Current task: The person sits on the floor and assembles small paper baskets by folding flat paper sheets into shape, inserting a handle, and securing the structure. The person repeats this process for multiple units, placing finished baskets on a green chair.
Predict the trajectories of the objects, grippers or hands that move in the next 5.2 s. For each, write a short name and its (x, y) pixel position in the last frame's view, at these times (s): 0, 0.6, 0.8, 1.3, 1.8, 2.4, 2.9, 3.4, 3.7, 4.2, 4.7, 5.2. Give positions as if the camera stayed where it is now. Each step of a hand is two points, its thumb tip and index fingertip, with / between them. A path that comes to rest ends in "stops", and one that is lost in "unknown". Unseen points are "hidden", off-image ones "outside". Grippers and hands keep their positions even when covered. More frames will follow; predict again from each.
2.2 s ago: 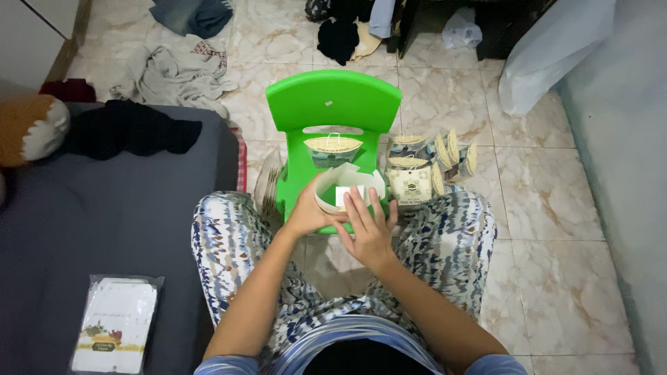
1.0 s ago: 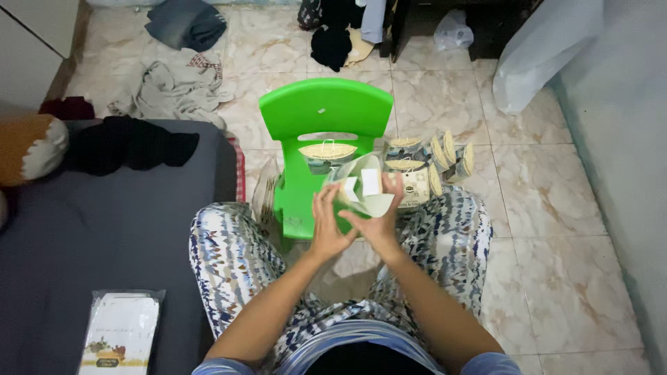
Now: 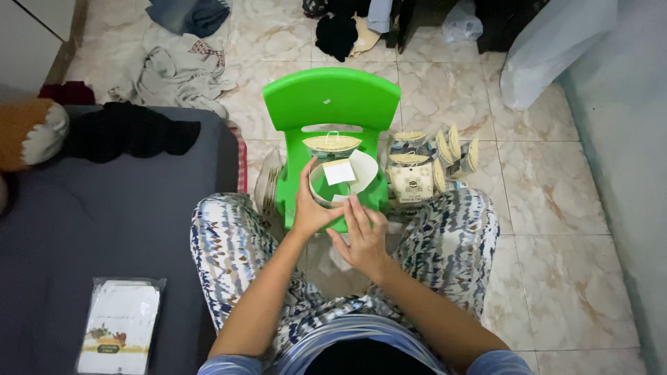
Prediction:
cream paper gift basket with string handle: (343, 179) (354, 186) (354, 188) (349, 180) (363, 177) (351, 181) (349, 192) (342, 189) (340, 190) (341, 189) (342, 188) (337, 197)
left hand: (351, 204)/(315, 157) (353, 210)/(323, 161) (352, 210)/(326, 162) (355, 204)/(314, 159) (361, 214)/(332, 165) (359, 215)/(326, 166) (346, 225)/(332, 169) (337, 220)/(325, 171) (338, 220)/(328, 174) (341, 216)/(329, 172) (341, 216)/(329, 173) (331, 223)/(327, 174)
right hand: (331, 231)/(349, 203) (333, 225)/(349, 191) (341, 217)/(348, 193) (343, 216)/(364, 194) (348, 203)/(391, 168) (348, 212)/(377, 182) (361, 204)/(366, 199) (346, 200)/(351, 191) (342, 206)/(340, 197) (340, 212)/(335, 200) (344, 218)/(338, 206) (376, 197)/(379, 168)

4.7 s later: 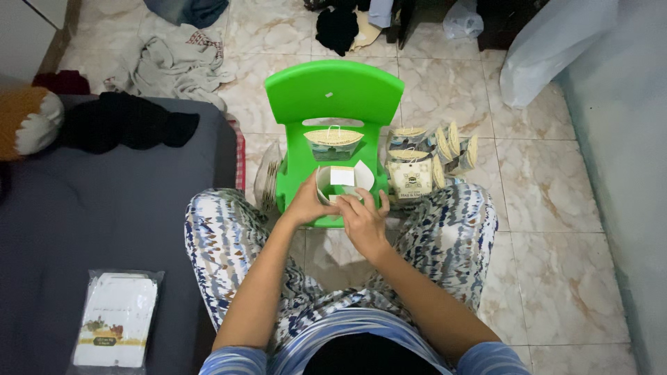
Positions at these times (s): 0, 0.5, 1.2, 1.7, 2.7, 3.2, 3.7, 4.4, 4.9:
cream paper gift basket with string handle: (343, 182) (338, 191) (348, 168) (338, 175) (347, 180) (348, 184) (347, 184) (355, 183) (343, 178)
left hand: (342, 210)/(330, 167) (331, 218)/(328, 168) (346, 205)/(315, 161) (346, 205)/(321, 167) (340, 197)/(332, 185) (337, 185)/(329, 179) (335, 182)/(332, 171) (352, 213)/(340, 170) (350, 200)/(334, 174)
right hand: (344, 212)/(339, 200) (377, 191)/(380, 162) (364, 186)/(378, 145) (350, 196)/(358, 185) (353, 194)/(364, 187) (358, 184)/(370, 179) (360, 184)/(365, 174) (374, 176)/(389, 161) (337, 205)/(362, 175)

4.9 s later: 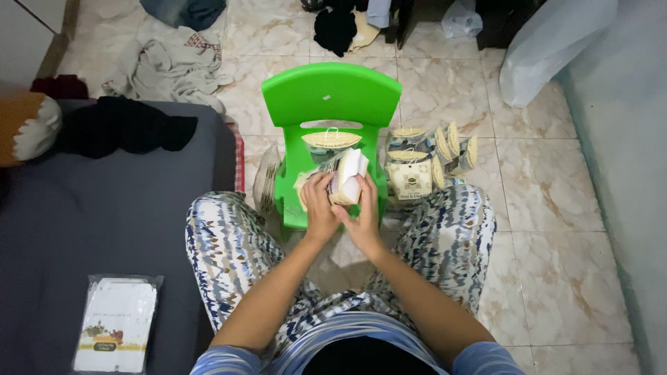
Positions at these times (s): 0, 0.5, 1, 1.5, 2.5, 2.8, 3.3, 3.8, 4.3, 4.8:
cream paper gift basket with string handle: (339, 178) (345, 185) (339, 188) (345, 192) (350, 191) (338, 181) (336, 177) (336, 178) (336, 178) (345, 184)
left hand: (347, 200)/(330, 175) (349, 208)/(317, 155) (346, 201)/(321, 181) (338, 194)/(327, 186) (351, 211)/(337, 176) (338, 198)/(332, 174) (339, 198)/(337, 173) (340, 200)/(337, 174) (336, 197)/(332, 171) (344, 200)/(328, 171)
right hand: (333, 206)/(358, 175) (346, 203)/(350, 180) (345, 198)/(350, 186) (348, 189)/(362, 175) (353, 185)/(365, 172) (355, 185)/(364, 185) (356, 184)/(364, 183) (356, 184)/(365, 188) (354, 186)/(360, 177) (351, 189)/(361, 161)

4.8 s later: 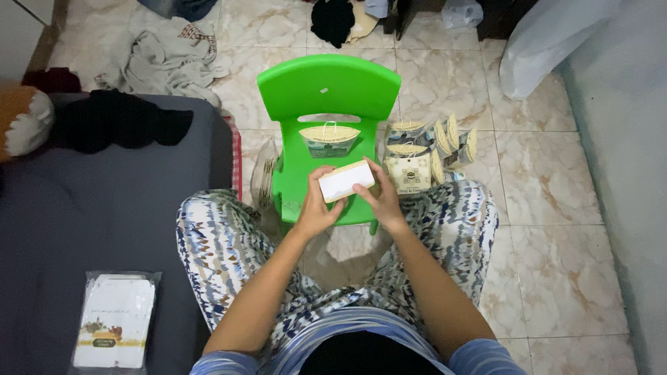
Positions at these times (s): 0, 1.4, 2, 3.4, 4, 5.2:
cream paper gift basket with string handle: (346, 182) (352, 201) (343, 176) (342, 180) stops
left hand: (345, 198)/(329, 169) (356, 208)/(348, 187) (302, 179)/(282, 162) (324, 192)/(322, 168) (326, 179)/(317, 170) (327, 179)/(319, 173)
right hand: (352, 187)/(363, 158) (379, 174)/(366, 178) (363, 192)/(357, 173) (350, 197)/(362, 174) (352, 213)/(346, 203) (349, 187)/(357, 170)

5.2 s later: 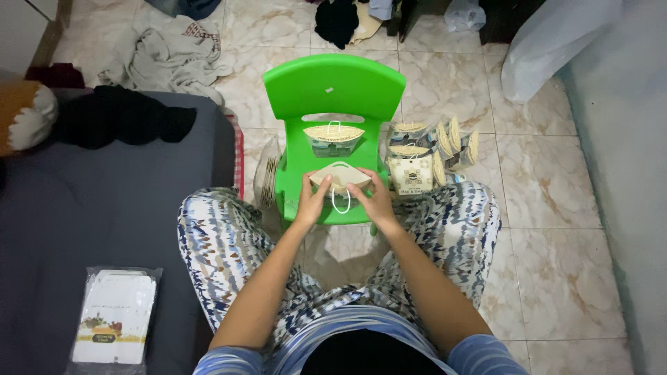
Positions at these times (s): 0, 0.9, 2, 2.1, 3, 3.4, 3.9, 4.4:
cream paper gift basket with string handle: (340, 183) (340, 189) (338, 188) (338, 188) (341, 200) (345, 201) (350, 207) (351, 207)
left hand: (328, 178)/(320, 173) (319, 178)/(324, 172) (336, 192)/(336, 171) (344, 199)/(338, 170) (345, 193)/(340, 182) (341, 192)/(339, 188) (346, 197)/(339, 193) (343, 198)/(344, 192)
right hand: (350, 187)/(358, 170) (360, 182)/(359, 175) (346, 192)/(345, 186) (345, 190)/(345, 186) (344, 190)/(352, 180) (356, 180)/(354, 172) (349, 191)/(349, 193) (355, 181)/(355, 184)

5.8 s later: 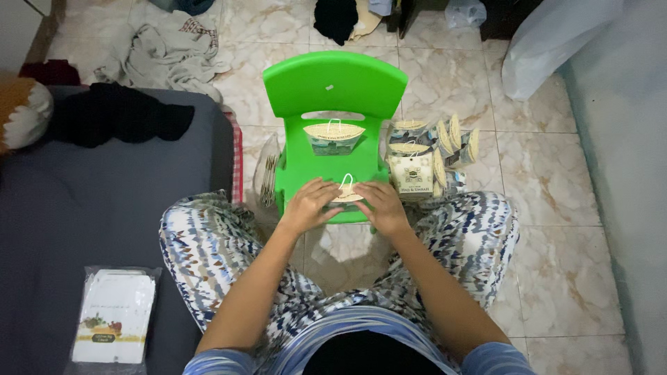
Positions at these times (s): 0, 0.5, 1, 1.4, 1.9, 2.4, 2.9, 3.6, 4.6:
cream paper gift basket with string handle: (347, 196) (347, 195) (344, 194) (344, 195) (340, 196) (349, 194) (344, 185) (340, 162) (340, 156)
left hand: (339, 209)/(338, 193) (336, 204)/(334, 192) (324, 192)/(322, 182) (320, 185)/(332, 182) (339, 196)/(336, 185) (340, 195)/(337, 186) (335, 183)/(328, 175) (332, 159)/(313, 149) (308, 149)/(292, 144)
right hand: (356, 205)/(355, 189) (364, 202)/(365, 189) (361, 202)/(360, 192) (355, 200)/(359, 194) (346, 181)/(351, 176) (360, 175)/(359, 179) (356, 198)/(367, 178) (353, 172)/(365, 157) (363, 178)/(376, 165)

